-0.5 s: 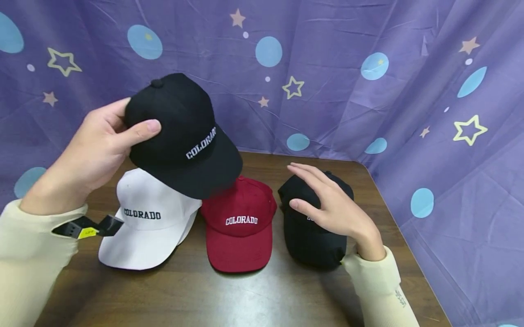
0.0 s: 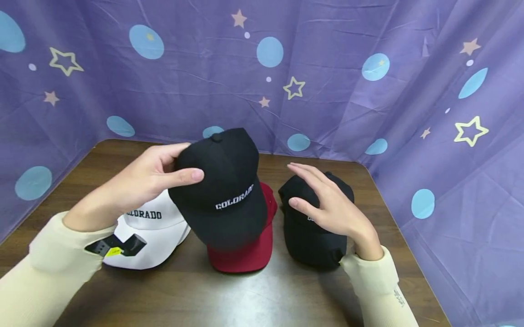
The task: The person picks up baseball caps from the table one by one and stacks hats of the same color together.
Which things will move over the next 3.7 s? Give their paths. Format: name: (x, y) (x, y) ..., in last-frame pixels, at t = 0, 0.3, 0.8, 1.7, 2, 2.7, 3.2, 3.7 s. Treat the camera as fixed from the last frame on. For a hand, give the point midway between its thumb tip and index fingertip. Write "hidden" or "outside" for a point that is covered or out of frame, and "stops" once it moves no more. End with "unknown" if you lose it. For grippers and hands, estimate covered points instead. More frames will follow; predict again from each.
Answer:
black Colorado baseball cap: (219, 189) (233, 216) (247, 236) (305, 231) (320, 229) (325, 226) (322, 223) (321, 222)
left hand: (201, 169) (219, 196) (236, 216) (289, 195) (305, 193) (312, 192) (310, 189) (307, 188)
right hand: (283, 184) (280, 184) (276, 192) (334, 201) (346, 201) (347, 202) (344, 200) (343, 199)

